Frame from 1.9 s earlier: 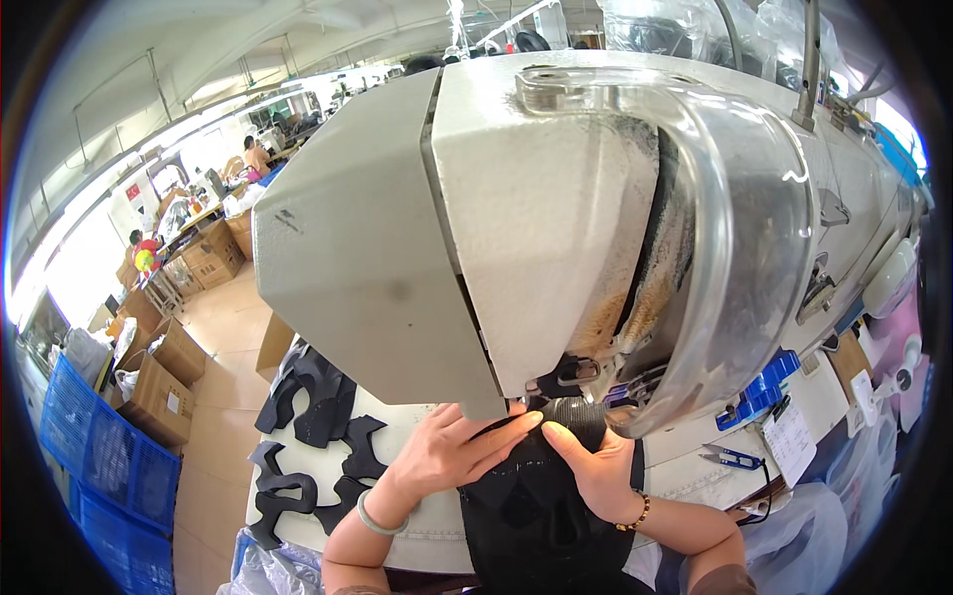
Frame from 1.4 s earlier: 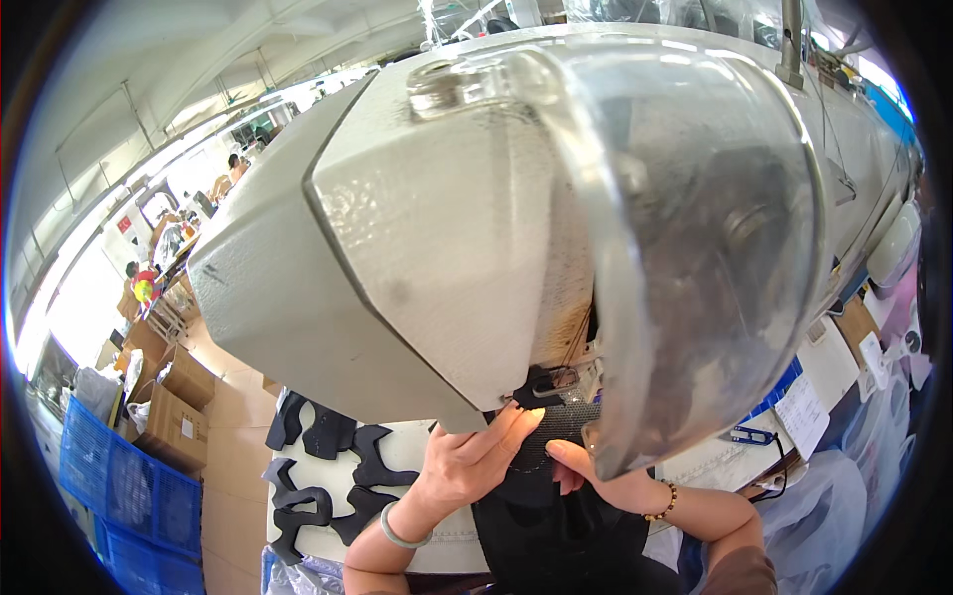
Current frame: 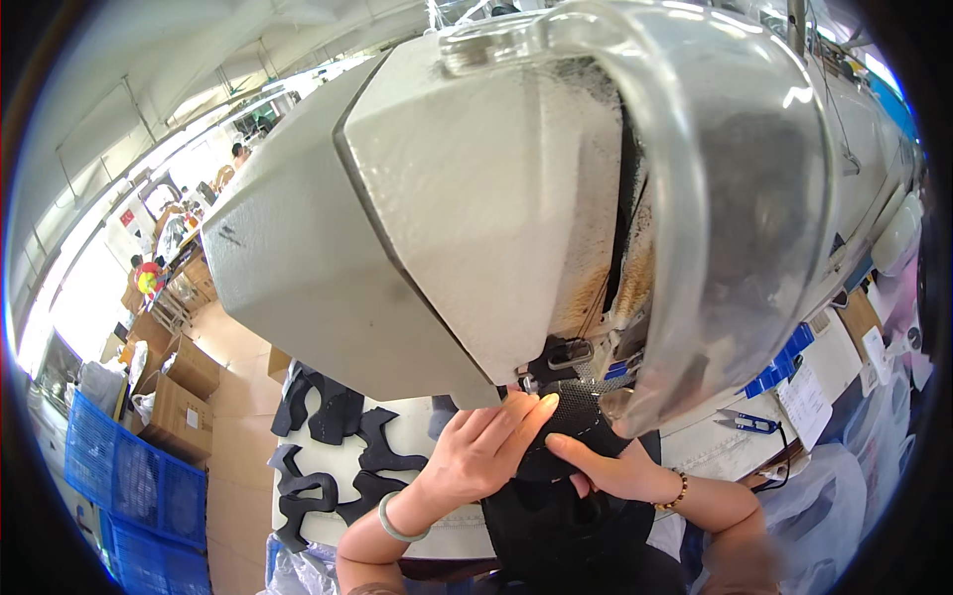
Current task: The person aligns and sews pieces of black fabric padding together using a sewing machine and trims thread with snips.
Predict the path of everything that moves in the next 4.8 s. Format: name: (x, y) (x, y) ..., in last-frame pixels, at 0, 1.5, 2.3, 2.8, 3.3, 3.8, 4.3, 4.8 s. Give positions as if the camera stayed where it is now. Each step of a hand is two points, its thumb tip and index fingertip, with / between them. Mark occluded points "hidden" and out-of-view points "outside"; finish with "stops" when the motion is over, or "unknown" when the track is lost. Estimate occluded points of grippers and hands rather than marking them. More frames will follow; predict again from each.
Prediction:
black shoe upper with overlay: (558, 439) (522, 460) (558, 470) (590, 472) (581, 455) stops
left hand: (522, 432)/(544, 401) (499, 432)/(534, 407) (543, 428)/(561, 390) (544, 440)/(563, 411) (538, 453)/(562, 440) (539, 452)/(559, 447) (544, 452)/(568, 446) (537, 435)/(562, 420)
right hand: (549, 453)/(560, 466) (548, 449)/(552, 484) (581, 443)/(558, 436) (612, 398)/(595, 392) (646, 393)/(654, 417) (637, 397)/(651, 414) (624, 405)/(659, 396) (655, 351)/(614, 350)

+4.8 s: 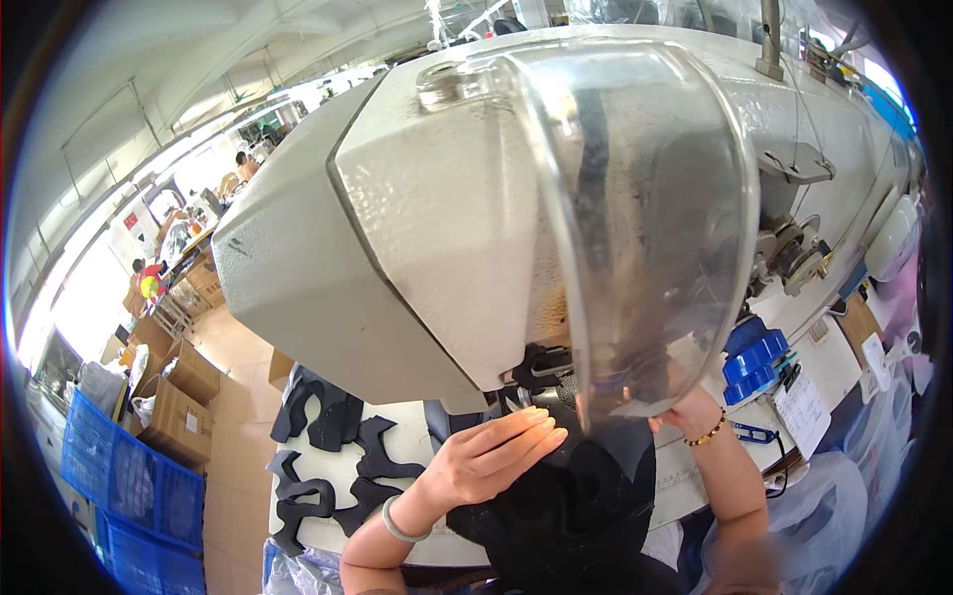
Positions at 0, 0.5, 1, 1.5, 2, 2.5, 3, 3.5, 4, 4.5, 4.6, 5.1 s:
black shoe upper with overlay: (573, 469) (565, 457) (532, 458) (518, 434) (482, 429) (453, 425) (457, 422) (448, 427) (441, 421) (434, 437) (433, 434) (440, 409)
dark metal thread snips: hidden hidden hidden hidden hidden hidden hidden (577, 420) (593, 393) (589, 395) (593, 396) hidden
left hand: (532, 443)/(556, 429) (512, 431)/(530, 414) (516, 427)/(522, 407) (490, 426)/(490, 411) (548, 438)/(552, 424) (552, 419)/(556, 403) (550, 417)/(551, 406) (533, 406)/(531, 397) (527, 398)/(523, 389) (521, 394)/(517, 385) (513, 382)/(506, 368) (440, 317)/(428, 295)
right hand: (651, 362)/(611, 361) (615, 393)/(611, 395) (603, 403)/(602, 427) (596, 415)/(592, 431) (615, 421)/(615, 407) (615, 374)/(612, 360) (632, 364)/(631, 351) (616, 449)/(610, 443) (632, 425)/(623, 404) (630, 425)/(616, 415) (634, 427)/(617, 410) (645, 341)/(642, 320)

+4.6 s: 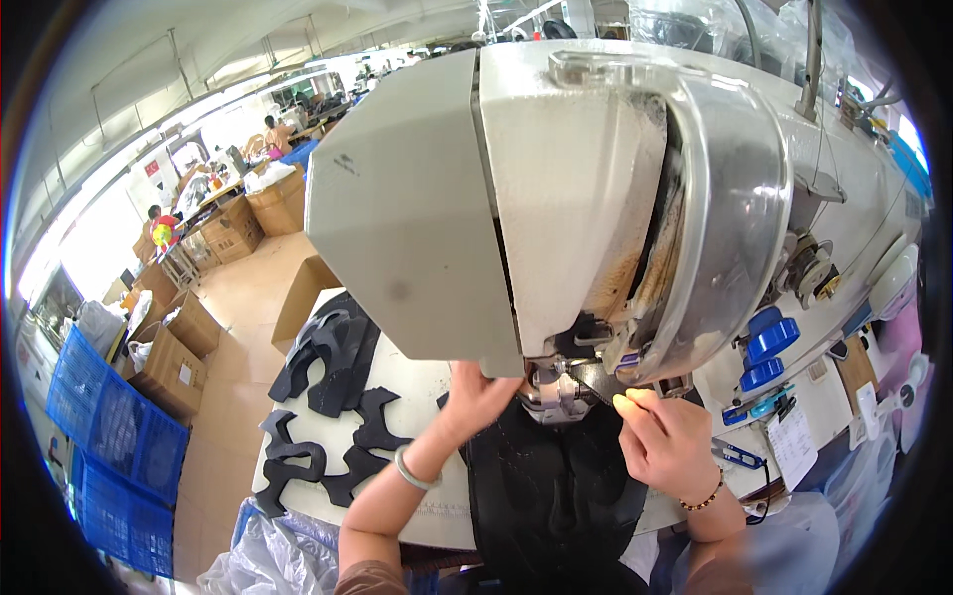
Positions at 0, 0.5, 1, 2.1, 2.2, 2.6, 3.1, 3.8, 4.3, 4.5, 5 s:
black shoe upper with overlay: (450, 399) (459, 378) (326, 345) (332, 358) stops
black mesh shoe upper: (558, 479) (558, 479) (558, 479) (523, 472) (528, 469) (588, 467) (593, 464) (591, 461) (603, 471) (604, 470) (595, 472)
left hand: (524, 366)/(518, 352) (462, 293)/(452, 270) (306, 333)/(304, 342) (486, 465)/(483, 472) (484, 453)/(481, 463) (530, 436)/(563, 417) (532, 420)/(568, 400) (523, 411)/(572, 394) (552, 460)/(568, 455) (549, 450)/(571, 447) (543, 415)/(555, 418)
right hand: (634, 424)/(621, 403) (653, 343)/(654, 323) (537, 482)/(565, 439) (537, 452)/(568, 468) (542, 440)/(573, 459) (611, 396)/(602, 404) (620, 388)/(614, 402) (613, 420)/(614, 388) (623, 433)/(595, 419) (625, 427)/(598, 413) (616, 402)/(614, 387)

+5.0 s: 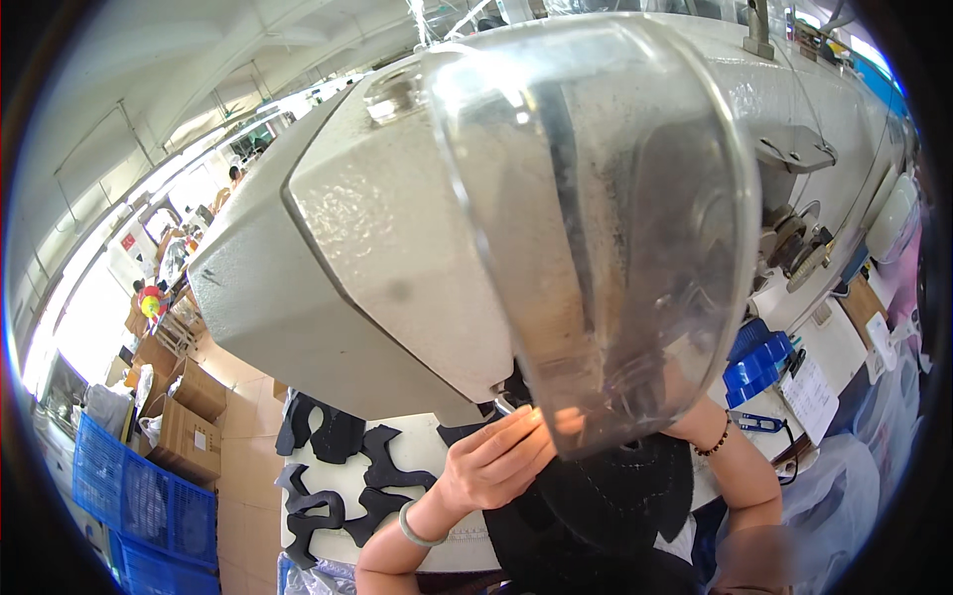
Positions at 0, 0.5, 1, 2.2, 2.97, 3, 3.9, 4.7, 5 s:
black mesh shoe upper: (603, 483) (580, 469) (575, 500) (558, 419) (559, 414) (558, 412) (567, 429) (574, 427) (579, 426)
left hand: (541, 434)/(553, 436) (493, 444)/(533, 415) (563, 461)/(552, 437) (513, 418)/(524, 394) (513, 414)/(521, 387) (512, 414)/(520, 387) (533, 452)/(547, 409) (544, 440)/(561, 414) (541, 433)/(559, 413)
right hand: (618, 401)/(613, 386) (628, 391)/(619, 379) (620, 405)/(615, 389) (617, 422)/(599, 410) (583, 455)/(581, 421) (577, 466)/(576, 427) (627, 411)/(592, 393) (625, 406)/(615, 393) (622, 407)/(612, 385)

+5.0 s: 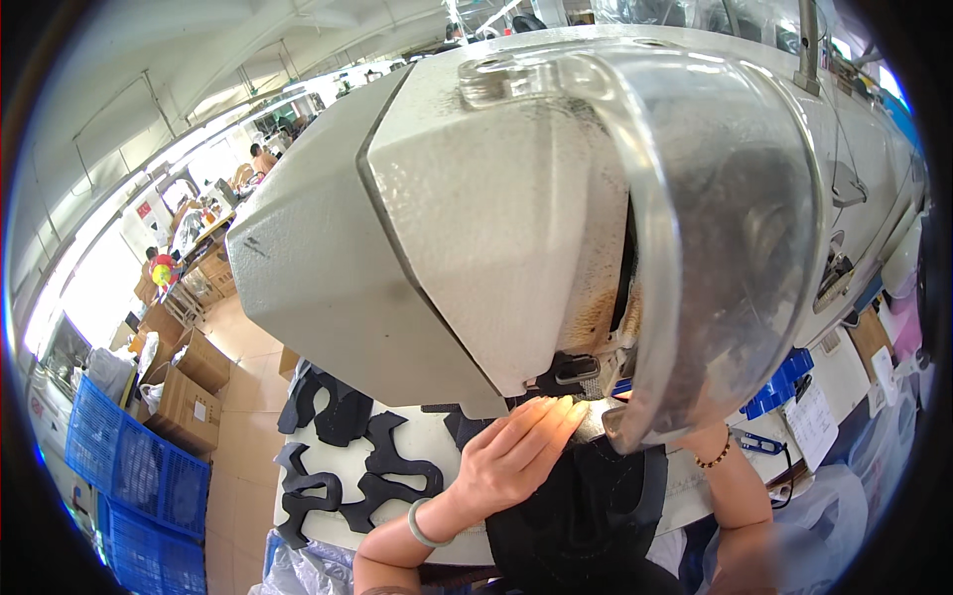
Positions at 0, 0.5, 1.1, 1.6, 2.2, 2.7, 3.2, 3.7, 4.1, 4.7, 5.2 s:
black mesh shoe upper: (588, 428) (583, 435) (595, 437) (597, 452) (579, 463) (575, 461) (578, 459) (588, 474) (587, 519) (568, 509) (580, 498)
curved black overlay piece: (389, 463) (389, 463) (389, 463) (389, 463) (389, 463) (389, 463) (389, 463) (389, 463) (389, 463) (404, 462) (310, 573)
left hand: (552, 432)/(572, 414) (558, 434)/(571, 414) (550, 419)/(572, 411) (549, 418)/(571, 409) (529, 432)/(554, 422) (524, 437)/(556, 417) (528, 437)/(561, 409) (525, 449)/(546, 425) (501, 446)/(511, 433) (384, 441)/(378, 442) (288, 496)/(323, 510)
right hand: (631, 414)/(624, 390) (626, 428)/(613, 410) (654, 403)/(660, 372) (636, 400)/(635, 374) (597, 445)/(598, 443) (587, 459)/(590, 452) (670, 364)/(680, 336) (702, 345)/(708, 323) outside outside (615, 471)/(614, 424)

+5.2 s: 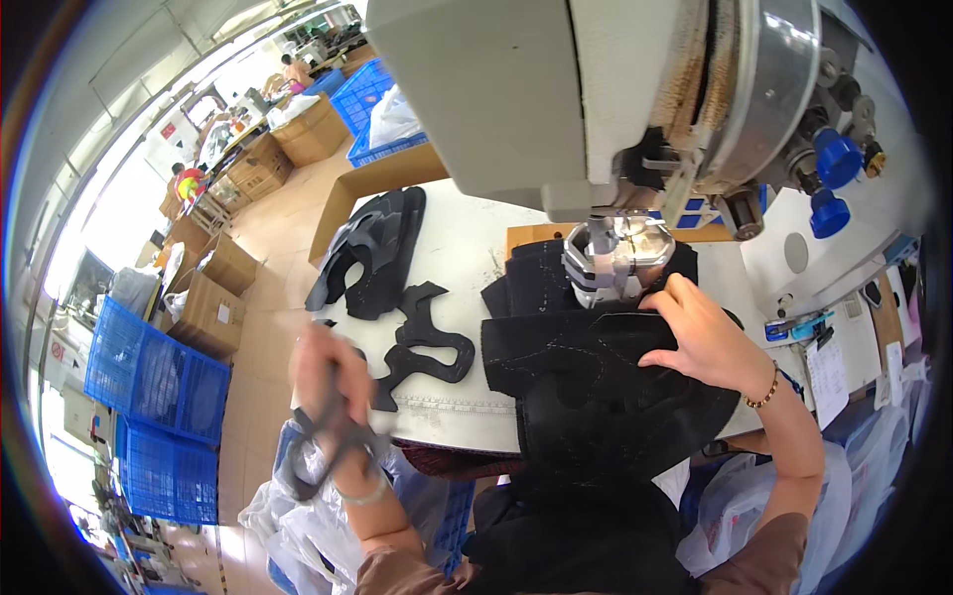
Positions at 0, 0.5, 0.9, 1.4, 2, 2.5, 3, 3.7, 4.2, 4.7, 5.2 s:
black mesh shoe upper: (614, 379) (626, 368) (657, 354) (652, 322) (636, 318) (637, 323) (659, 302) (651, 299) (662, 291) (645, 288) (635, 311)
curved black overlay piece: (325, 439) (625, 388) (661, 346) (661, 340) (637, 338) (636, 343) (655, 328) (633, 314) (635, 312) (643, 307) (645, 303)
left hand: (313, 350)/(349, 368) (609, 357)/(592, 364) (621, 322)/(615, 261) (612, 299)/(601, 276) (570, 293)/(560, 279) (575, 299)/(563, 286) (583, 292)/(561, 264) (597, 292)/(575, 233) (598, 288)/(597, 261) (606, 274)/(605, 258) (607, 283)/(609, 263)
right hand: (649, 359)/(653, 307) (657, 340)/(651, 317) (709, 307)/(716, 264) (659, 375)/(649, 375) (635, 366)/(650, 364) (637, 376)/(653, 373) (647, 359)/(674, 361) (647, 348)/(648, 327) (649, 350)/(656, 327) (667, 309)/(678, 298) (668, 302)/(667, 276)

